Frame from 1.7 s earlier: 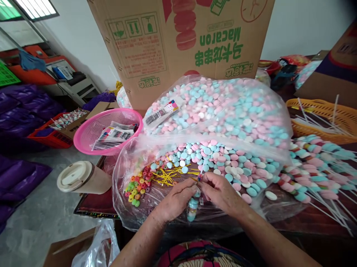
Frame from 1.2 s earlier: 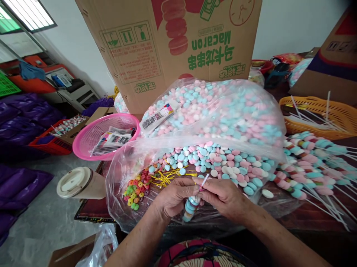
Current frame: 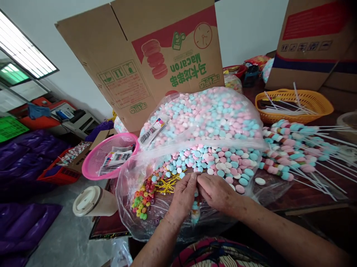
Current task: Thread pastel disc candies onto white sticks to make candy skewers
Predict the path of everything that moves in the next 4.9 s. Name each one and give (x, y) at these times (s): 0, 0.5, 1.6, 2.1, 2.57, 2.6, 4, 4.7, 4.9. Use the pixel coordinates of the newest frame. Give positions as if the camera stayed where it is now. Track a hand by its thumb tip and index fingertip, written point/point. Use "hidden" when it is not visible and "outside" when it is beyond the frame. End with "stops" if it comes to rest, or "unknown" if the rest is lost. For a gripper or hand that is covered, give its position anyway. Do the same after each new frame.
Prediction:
wrapped candy skewer: (195, 207) (188, 184) (196, 168) (313, 172) hidden hidden hidden hidden hidden
clear printed candy wrapper: hidden hidden hidden (212, 195) (207, 196) (207, 195) (224, 187) (232, 185) (232, 185)
left hand: (199, 177)/(204, 177) (175, 165)/(192, 166) (204, 180)/(205, 184) (207, 201)/(205, 209) (204, 188)/(202, 192) (204, 188)/(202, 191) (223, 187)/(221, 183) (235, 189)/(228, 195) (232, 187)/(231, 193)
right hand: (201, 184)/(198, 189) (199, 186)/(203, 194) (199, 182)/(207, 195) (275, 175)/(279, 172) unknown

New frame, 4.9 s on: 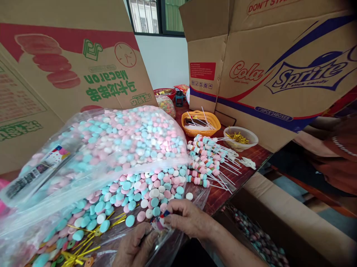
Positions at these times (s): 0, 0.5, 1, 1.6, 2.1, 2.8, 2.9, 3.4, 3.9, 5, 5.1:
pastel candy skewer: hidden hidden (202, 147) (182, 198) (180, 212) (179, 235) (179, 238) (183, 232) (167, 197) (166, 227) (167, 229)
clear printed candy wrapper: (158, 230) (164, 223) (141, 216) (135, 231) (143, 236) (138, 252) (138, 255) (143, 250) (147, 246) (124, 251) (124, 251)
left hand: (159, 234)/(161, 239) (159, 229)/(160, 238) (132, 232)/(143, 221) (122, 247)/(134, 239) (132, 242)/(133, 246) (129, 248)/(124, 265) (131, 252)/(128, 265) (127, 261)/(137, 257) (133, 257)/(138, 259) outside (108, 266)/outside
right hand: (162, 218)/(174, 222) (181, 182)/(186, 202) (207, 149)/(205, 152) (212, 194)/(195, 191) (210, 206)/(194, 206) (209, 219)/(191, 226) (209, 220)/(193, 225) (212, 219)/(201, 225) (175, 233)/(172, 230) (194, 228)/(181, 227) (197, 229)/(184, 228)

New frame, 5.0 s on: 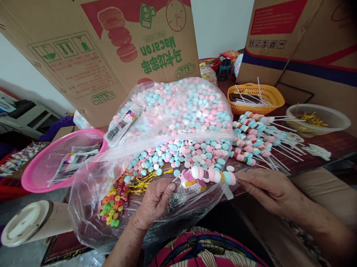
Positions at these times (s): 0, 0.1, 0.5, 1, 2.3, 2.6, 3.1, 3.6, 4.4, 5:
pastel candy skewer: (215, 176) (215, 178) (220, 180) (219, 181) (217, 193) (215, 192) (204, 165) (198, 164) (211, 159) (217, 187)
clear printed candy wrapper: (182, 182) (181, 182) (185, 186) (189, 187) (186, 193) (189, 196) (193, 191) (189, 189) (182, 183) (183, 188)
left hand: (173, 187)/(177, 193) (173, 187)/(176, 193) (178, 191)/(181, 190) (180, 192)/(180, 195) (197, 209)/(194, 181) (200, 210)/(197, 197) (195, 200)/(194, 191) (188, 196)/(186, 197) (175, 189)/(178, 195) (173, 188)/(176, 191)
right hand: (243, 183)/(231, 178) (245, 184)/(233, 179) (250, 184)/(239, 182) (252, 187)/(241, 186) (247, 197)/(239, 199) (251, 192)/(237, 194) (207, 191)/(210, 198) (204, 183)/(208, 192) (223, 177)/(219, 177) (248, 195)/(234, 187)

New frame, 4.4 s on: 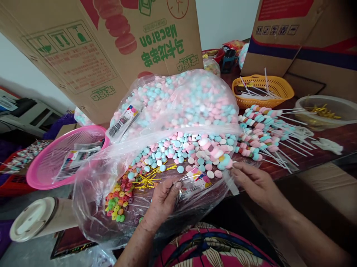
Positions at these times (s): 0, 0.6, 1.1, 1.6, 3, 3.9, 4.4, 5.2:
pastel candy skewer: (217, 154) (224, 183) (210, 193) (206, 195) (206, 193) (206, 194) (204, 192) (205, 191)
clear printed candy wrapper: (187, 179) (189, 183) (195, 196) (194, 202) (189, 194) (193, 204) (188, 196) (190, 195)
left hand: (180, 184)/(183, 191) (178, 184)/(182, 187) (212, 211)/(201, 196) (211, 235)/(202, 215) (190, 200)/(192, 194) (209, 228)/(206, 201) (203, 223)/(207, 198) (208, 221)/(206, 199)
right hand: (230, 173)/(225, 173) (257, 191)/(242, 183) unknown

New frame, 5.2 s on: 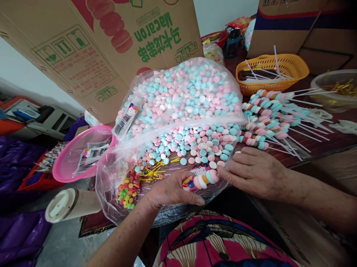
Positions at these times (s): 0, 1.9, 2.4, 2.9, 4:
pastel candy skewer: (203, 180) (200, 188) (200, 187) (200, 176) (196, 180)
clear printed candy wrapper: (189, 184) (190, 193) (191, 189) (197, 179) (187, 187)
left hand: (205, 207)/(205, 188) (205, 220)/(214, 185) (208, 214)/(215, 192) (205, 193)/(198, 173) (193, 215)/(195, 199)
right hand: (230, 173)/(221, 173) (222, 180)/(215, 179) (223, 181)/(215, 180) (213, 177)/(209, 179) (218, 171)/(209, 172)

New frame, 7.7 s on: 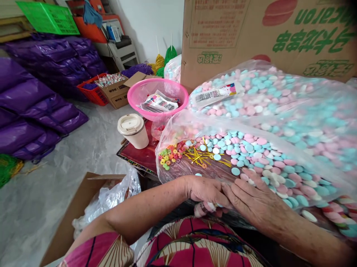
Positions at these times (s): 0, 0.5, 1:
pastel candy skewer: (211, 207) (188, 185) (195, 174)
clear printed candy wrapper: (209, 208) (186, 185) (193, 179)
left hand: (229, 206)/(225, 208) (190, 189)/(192, 193) (202, 175)/(199, 178)
right hand: (234, 198)/(221, 191) (204, 168)/(200, 172) (219, 159)/(218, 163)

